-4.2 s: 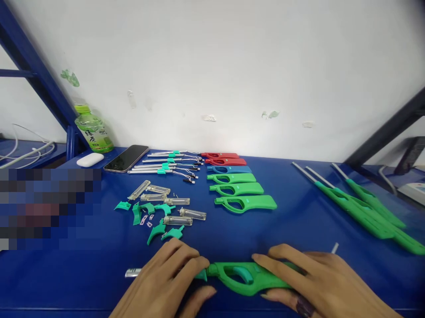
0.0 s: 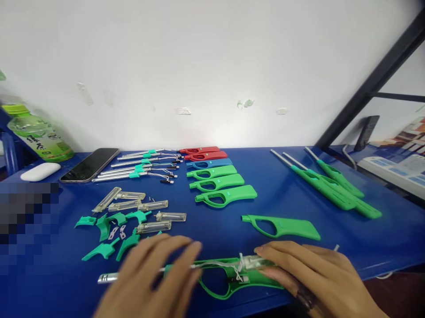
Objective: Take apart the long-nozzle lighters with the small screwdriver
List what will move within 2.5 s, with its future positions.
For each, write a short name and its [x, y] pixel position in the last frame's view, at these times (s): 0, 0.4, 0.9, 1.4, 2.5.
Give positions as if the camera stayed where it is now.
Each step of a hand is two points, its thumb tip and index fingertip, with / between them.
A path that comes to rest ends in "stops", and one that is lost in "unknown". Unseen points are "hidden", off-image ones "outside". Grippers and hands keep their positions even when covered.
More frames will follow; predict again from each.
green lighter body shell: [242, 279] [245, 277] [249, 284] [223, 297] [232, 286]
small dark-handled screwdriver: [309, 293] [316, 299] [318, 300] hidden [275, 270]
clear lighter fuel tank: [256, 261] [260, 264] [258, 261] hidden [174, 211]
metal nozzle tube with teal collar: hidden [151, 273] [146, 278] [134, 282] [146, 279]
right hand: [272, 274]/[258, 255] [285, 272]/[267, 255] [283, 276]/[265, 255] unknown

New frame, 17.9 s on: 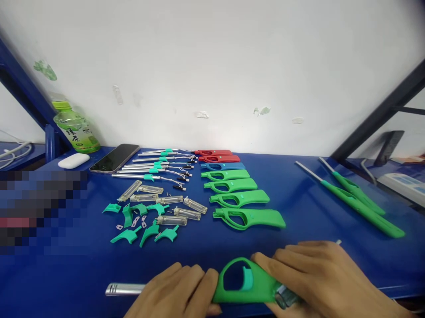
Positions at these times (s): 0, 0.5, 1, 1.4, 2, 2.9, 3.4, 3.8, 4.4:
small dark-handled screwdriver: [291, 292] [286, 289] [290, 289] [272, 278] [269, 275] [263, 280] [302, 286] [303, 301] [289, 294]
green long-nozzle lighter: [229, 285] [226, 277] [230, 270] [229, 267] [228, 266] [227, 267] [228, 262] [232, 270] [230, 270]
right hand: [261, 293]/[253, 264] [270, 282]/[252, 252] [260, 293]/[249, 254] [251, 287]/[239, 246] [246, 281]/[239, 246] [233, 281]/[233, 250] [268, 267]/[256, 251] [265, 284]/[259, 263] [256, 279]/[252, 259]

